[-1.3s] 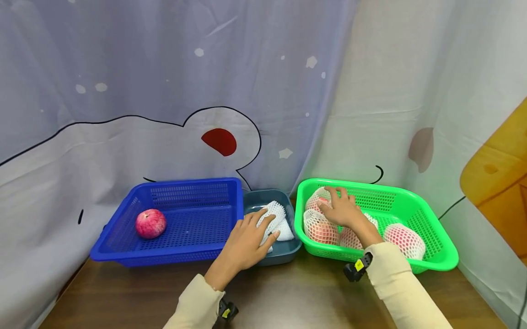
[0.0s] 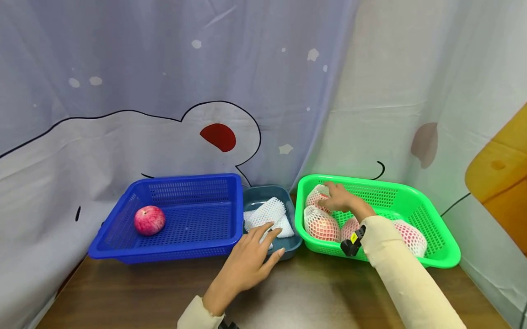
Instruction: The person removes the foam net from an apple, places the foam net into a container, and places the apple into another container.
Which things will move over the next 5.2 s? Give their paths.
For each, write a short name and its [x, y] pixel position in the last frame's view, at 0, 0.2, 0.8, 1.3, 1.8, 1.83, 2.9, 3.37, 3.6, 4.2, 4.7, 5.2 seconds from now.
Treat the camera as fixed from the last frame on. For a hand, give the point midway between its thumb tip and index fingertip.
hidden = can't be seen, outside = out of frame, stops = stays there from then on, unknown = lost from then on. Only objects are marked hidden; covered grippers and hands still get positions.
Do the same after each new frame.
red apple: [319, 199] [319, 199] [319, 199] [318, 200] [317, 201] [317, 202] [320, 204] [321, 205] [324, 203] [328, 203] [330, 201] [331, 200]
white foam net: [318, 196] [318, 196] [318, 196] [317, 198] [316, 200] [316, 200] [319, 202] [321, 203] [323, 201] [327, 201] [329, 199] [331, 198]
left hand: [282, 238] [283, 240] [284, 244] [283, 247] [281, 248] [281, 248] [276, 255] [273, 254] unknown

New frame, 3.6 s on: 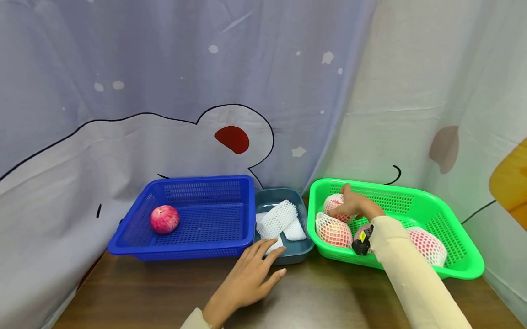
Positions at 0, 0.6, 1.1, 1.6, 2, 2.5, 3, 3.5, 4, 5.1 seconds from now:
red apple: [337, 207] [341, 207] [344, 205] [345, 204] [345, 201] [342, 199] [333, 205] [320, 217] [315, 226] [303, 253]
white foam net: [336, 205] [340, 205] [343, 203] [344, 202] [345, 199] [341, 197] [332, 203] [319, 216] [314, 225] [302, 253]
right hand: [333, 201] [336, 203] [337, 200] [337, 197] [339, 193] [335, 191] [327, 200] [315, 211] [309, 222] [296, 251]

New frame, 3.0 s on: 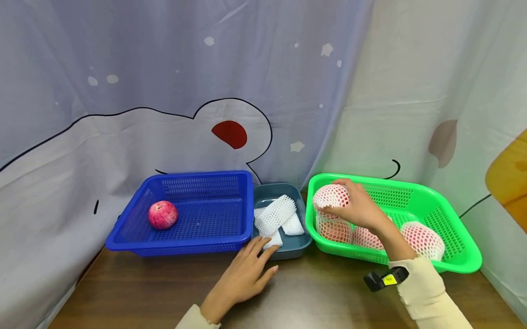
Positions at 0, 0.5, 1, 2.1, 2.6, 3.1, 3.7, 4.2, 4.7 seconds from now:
red apple: [332, 201] [319, 213] [313, 222] [301, 250] [299, 258] [299, 265] [298, 270] [295, 273] [295, 276]
white foam net: [331, 199] [318, 212] [312, 221] [300, 250] [298, 258] [298, 266] [297, 271] [295, 274] [296, 276]
right hand: [326, 196] [314, 208] [308, 218] [294, 247] [293, 256] [293, 262] [291, 268] stops

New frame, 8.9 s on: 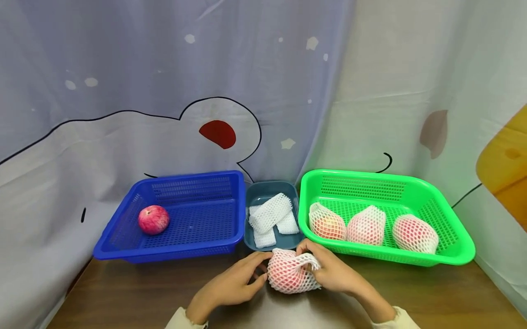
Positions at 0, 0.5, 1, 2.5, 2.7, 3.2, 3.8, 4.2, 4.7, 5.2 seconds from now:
red apple: [288, 271] [290, 271] [288, 271] [285, 271] [285, 271] [284, 271] [282, 273] [280, 274] [276, 275] [271, 277]

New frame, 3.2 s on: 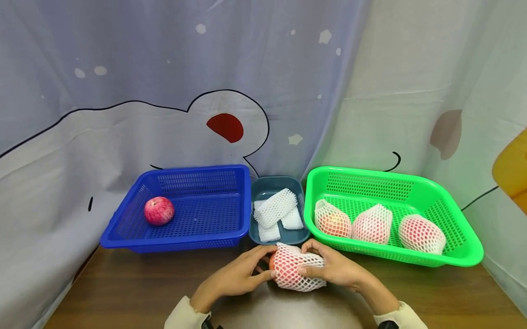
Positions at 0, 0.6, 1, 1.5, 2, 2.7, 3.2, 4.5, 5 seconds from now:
red apple: [288, 267] [286, 268] [284, 269] [280, 270] [275, 272] [271, 276] [269, 279] [264, 283] [265, 283]
white foam net: [298, 268] [298, 270] [297, 270] [295, 270] [293, 271] [297, 268] [300, 260] [299, 244] [294, 232]
left hand: [278, 259] [279, 261] [279, 263] [278, 265] [276, 267] [278, 273] [277, 276] stops
right hand: [299, 261] [300, 264] [298, 263] [298, 262] [296, 263] [301, 258] [304, 249] [302, 236] [298, 225]

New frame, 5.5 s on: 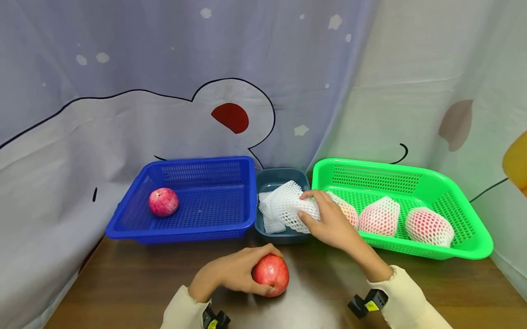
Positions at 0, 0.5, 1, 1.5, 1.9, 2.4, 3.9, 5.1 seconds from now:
white foam net: [297, 211] [293, 206] [288, 202] [283, 198] [279, 197] [276, 202] stops
right hand: [300, 205] [298, 201] [297, 197] [290, 190] [287, 191] [285, 192] [273, 206] [274, 206]

